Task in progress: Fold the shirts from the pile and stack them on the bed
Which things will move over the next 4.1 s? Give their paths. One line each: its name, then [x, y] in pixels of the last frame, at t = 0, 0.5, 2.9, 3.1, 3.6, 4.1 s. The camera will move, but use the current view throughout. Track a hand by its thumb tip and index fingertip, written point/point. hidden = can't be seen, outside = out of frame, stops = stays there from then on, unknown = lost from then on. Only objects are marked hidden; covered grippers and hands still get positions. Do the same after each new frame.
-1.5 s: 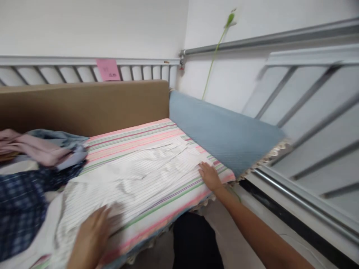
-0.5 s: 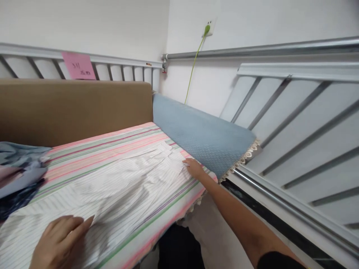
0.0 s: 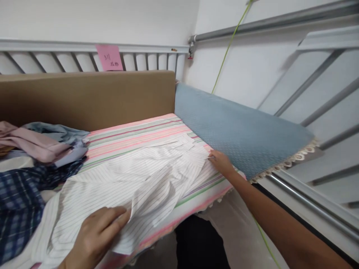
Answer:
white pinstriped shirt: [137, 188] [131, 184] [133, 190] [136, 186] [131, 187] [131, 191]
left hand: [118, 224]/[132, 213] [101, 198]/[111, 188] [52, 259]/[60, 243] [93, 255]/[95, 236] [95, 257]/[95, 236] [94, 260]/[93, 240]
right hand: [210, 158]/[208, 157] [213, 151]/[211, 150] [201, 170]/[198, 164] [187, 168]/[178, 160] [175, 145]/[171, 145] [203, 170]/[198, 168]

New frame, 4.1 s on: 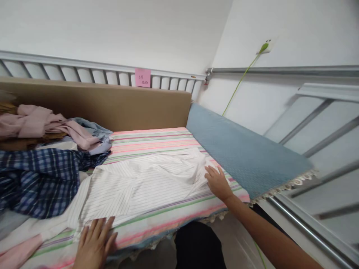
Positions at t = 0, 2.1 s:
white pinstriped shirt: [146, 185] [155, 189]
left hand: [113, 234]/[113, 218] [123, 214]/[127, 199]
right hand: [211, 178]/[206, 176] [205, 156]/[208, 155]

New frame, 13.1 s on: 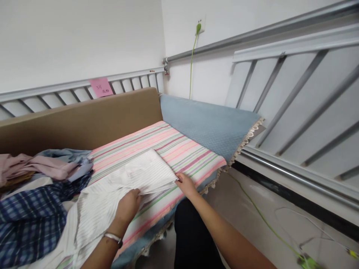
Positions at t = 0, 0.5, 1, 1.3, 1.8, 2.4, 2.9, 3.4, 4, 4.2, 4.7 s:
white pinstriped shirt: [118, 198] [122, 198] [125, 194] [125, 196] [126, 195] [126, 194] [130, 194] [128, 195] [143, 174] [150, 173] [150, 179]
left hand: [138, 195]/[140, 195] [175, 196]/[178, 184] [185, 191]/[176, 179] [184, 189]/[177, 180] [179, 181]/[177, 176] [179, 202]/[173, 186] [62, 264]/[62, 265] [71, 244]/[65, 249] [126, 158]/[123, 154] [165, 164]/[168, 160] [127, 168]/[126, 169]
right hand: [176, 181]/[174, 177] [179, 176]/[178, 181] [180, 177]/[179, 182] [181, 178]/[179, 182] [181, 178]/[180, 182] [167, 172]/[163, 166] [151, 195]/[146, 186] [138, 201]/[135, 189] [138, 199]/[135, 190] unknown

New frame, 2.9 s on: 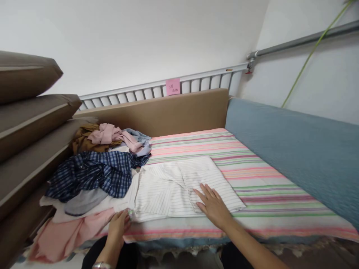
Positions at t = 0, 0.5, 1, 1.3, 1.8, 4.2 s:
white pinstriped shirt: [179, 189] [177, 188] [201, 180] [201, 181] [198, 185] [169, 206]
left hand: [128, 209]/[127, 209] [134, 200]/[130, 200] [191, 156]/[188, 150] [226, 179]/[230, 175] [181, 163]/[179, 164] [150, 173]/[150, 175]
right hand: [199, 202]/[195, 189] [185, 199]/[185, 186] [186, 198]/[184, 187] unknown

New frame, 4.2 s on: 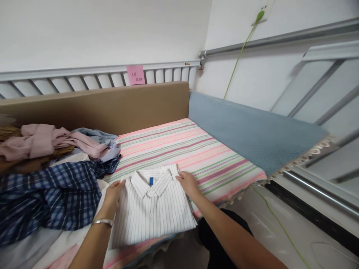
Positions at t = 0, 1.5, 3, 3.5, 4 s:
white pinstriped shirt: [153, 208] [163, 178] [205, 145] stops
left hand: [125, 180]/[124, 182] [149, 162]/[147, 165] [187, 167]/[188, 157] unknown
right hand: [177, 174]/[177, 177] [196, 172]/[192, 169] [222, 152]/[220, 153] [201, 159]/[200, 151] [219, 168]/[214, 165]

